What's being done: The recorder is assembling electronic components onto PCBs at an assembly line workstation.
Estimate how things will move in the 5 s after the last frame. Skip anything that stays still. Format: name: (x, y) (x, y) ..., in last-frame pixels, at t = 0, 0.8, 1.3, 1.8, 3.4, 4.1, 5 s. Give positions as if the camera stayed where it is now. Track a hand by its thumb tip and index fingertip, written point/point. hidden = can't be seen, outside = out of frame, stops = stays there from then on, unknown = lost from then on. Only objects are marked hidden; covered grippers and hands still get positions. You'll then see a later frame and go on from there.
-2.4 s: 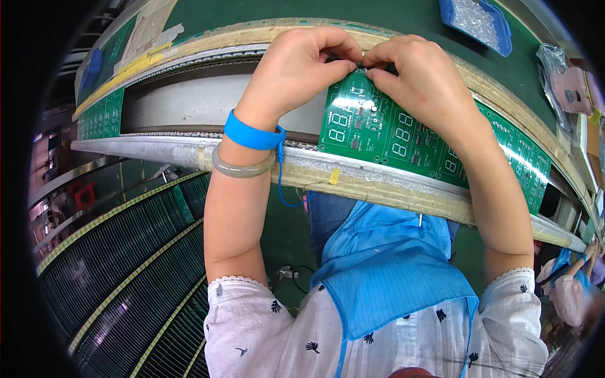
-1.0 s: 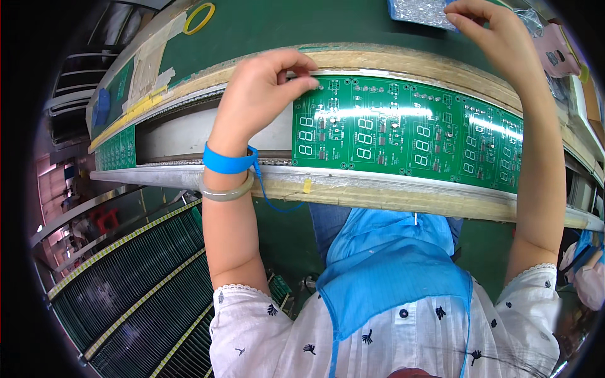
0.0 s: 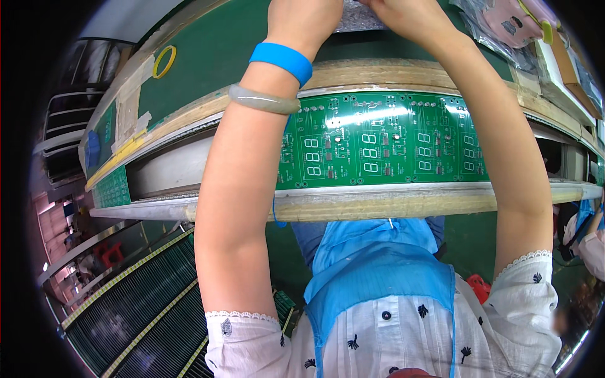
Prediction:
small clear LED: hidden (285, 55) (258, 106) hidden hidden hidden hidden
left hand: outside (220, 81)/(228, 69) (237, 105)/(239, 95) (238, 105)/(242, 97) (256, 112)/(259, 103) (255, 113)/(255, 105) (255, 114)/(251, 108)
right hand: outside (293, 54)/(288, 46) (267, 106)/(251, 100) (270, 107)/(260, 99) (292, 85)/(284, 67) (321, 74)/(317, 58) (326, 73)/(324, 57)

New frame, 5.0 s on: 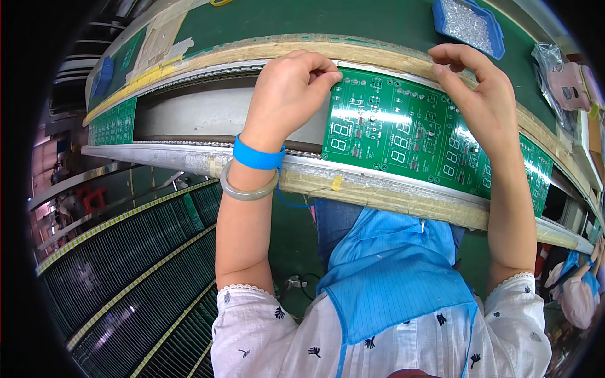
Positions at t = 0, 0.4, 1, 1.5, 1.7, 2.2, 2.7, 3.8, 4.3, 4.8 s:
small clear LED: hidden hidden hidden hidden hidden hidden hidden (536, 80) (546, 118) (550, 155)
left hand: (335, 75)/(330, 68) (334, 75)/(330, 69) (334, 79)/(329, 73) (329, 78)/(328, 73) (328, 78)/(328, 72) (331, 77)/(327, 72) (333, 51)/(329, 48) (463, 21)/(456, 16) (548, 115)/(538, 105) (551, 153)/(546, 148)
right hand: (440, 68)/(436, 53) (446, 66)/(443, 51) (498, 45)/(495, 39) (499, 31)/(495, 26) (500, 28)/(497, 24) (504, 29)/(500, 24) (480, 33)/(471, 23) (541, 88)/(536, 78) (547, 121)/(547, 111) (550, 160)/(551, 150)

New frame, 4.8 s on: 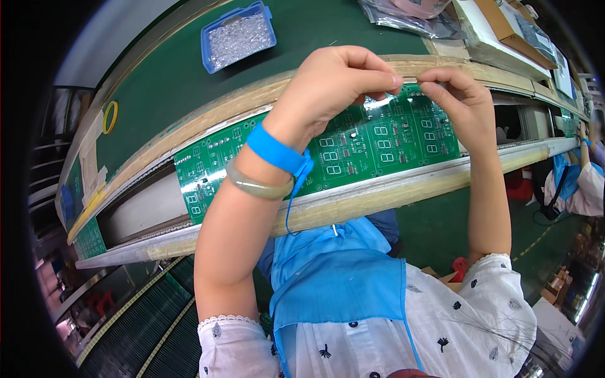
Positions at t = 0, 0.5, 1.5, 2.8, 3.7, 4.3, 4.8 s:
small clear LED: (418, 82) (447, 86) (419, 100) hidden hidden hidden hidden
small clear LED: (398, 89) (390, 94) (393, 98) (397, 105) (417, 107) (417, 107) hidden
left hand: (400, 82)/(397, 80) (383, 96)/(386, 89) (387, 100)/(390, 89) (394, 110)/(395, 87) (386, 88)/(385, 77) (362, 66)/(365, 56) (253, 33)/(257, 33)
right hand: (421, 88)/(417, 76) (453, 88)/(446, 76) (425, 104)/(423, 94) (409, 113)/(406, 100) (424, 110)/(424, 104) (425, 111)/(425, 105) (427, 107)/(430, 101)

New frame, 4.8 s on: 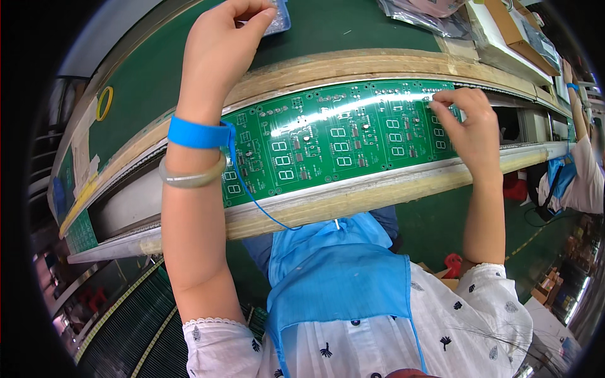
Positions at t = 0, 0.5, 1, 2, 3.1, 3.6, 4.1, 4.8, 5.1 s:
small clear LED: hidden hidden hidden (361, 63) (386, 95) (378, 95) (376, 95) (373, 97) hidden
small clear LED: hidden hidden hidden (326, 75) (373, 98) (370, 96) (369, 93) (372, 94) (375, 97)
left hand: (268, 14)/(271, 15) (247, 16)/(256, 9) (219, 21)/(223, 11) (320, 80)/(321, 67) (366, 103)/(368, 93) (362, 102)/(365, 91) (363, 101)/(365, 88) (368, 101)/(368, 88) (369, 103)/(371, 93)
right hand: (438, 103)/(441, 97) (281, 9)/(278, 3) (267, 23)/(269, 22) (371, 63)/(354, 52) (396, 99)/(396, 90) (388, 96)/(390, 90) (385, 98)/(388, 92) (382, 102)/(384, 95) (393, 97)/(395, 87)

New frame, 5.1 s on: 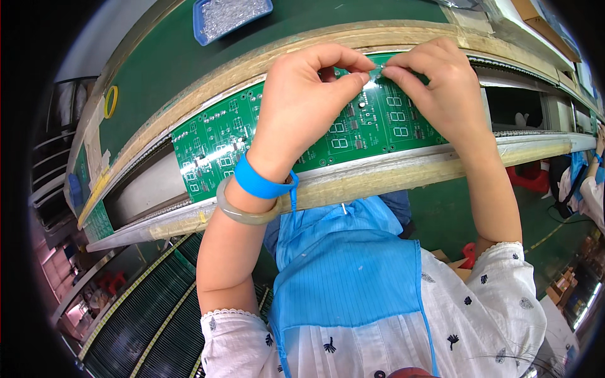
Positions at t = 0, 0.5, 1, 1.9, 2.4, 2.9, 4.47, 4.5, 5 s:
small clear LED: (372, 73) (383, 83) (385, 84) (385, 84) (381, 88) (379, 84) (384, 86) (383, 86) hidden
left hand: (365, 80)/(368, 69) (373, 85)/(381, 79) (373, 84)/(380, 80) (379, 86)/(385, 81) (372, 89)/(376, 85) (369, 86)/(374, 79) (372, 85)/(376, 79) (373, 85)/(377, 79) (221, 16)/(217, 13)
right hand: (395, 73)/(396, 62) (404, 67)/(407, 57) (403, 67)/(409, 57) (407, 63)/(410, 53) (414, 58)/(419, 54) (424, 57)/(426, 52) (435, 59)/(434, 51) (439, 62)/(438, 51) outside

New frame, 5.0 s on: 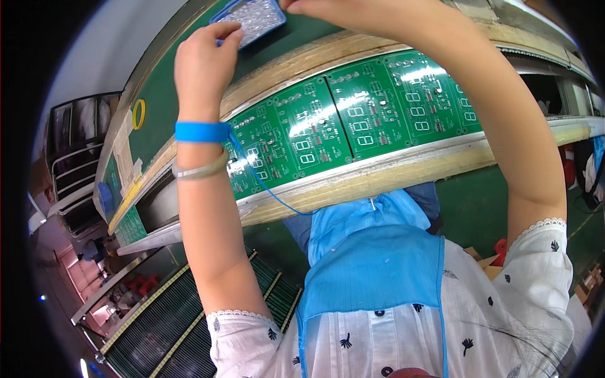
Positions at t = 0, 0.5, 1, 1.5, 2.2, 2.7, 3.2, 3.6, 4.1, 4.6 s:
small clear LED: hidden hidden hidden (324, 44) (345, 79) (343, 83) (343, 82) (339, 83) hidden hidden
small clear LED: hidden hidden hidden (281, 65) (309, 79) (317, 80) (317, 81) (320, 83) (328, 87) (344, 95)
left hand: (239, 30)/(236, 27) (244, 21)/(245, 16) (229, 22)/(236, 22) (272, 67)/(278, 56) (302, 86)/(303, 75) (309, 90)/(310, 78) (310, 92)/(310, 79) (313, 92)/(314, 83) (321, 94)/(321, 86) (338, 98)/(336, 95)
right hand: (300, 3)/(304, 4) (262, 15)/(270, 10) (257, 6)/(256, 4) (333, 38)/(324, 32) (356, 77)/(347, 71) (357, 82)/(340, 74) (357, 83)/(340, 72) (354, 85)/(338, 72) (354, 81)/(342, 66) (361, 66)/(354, 50)

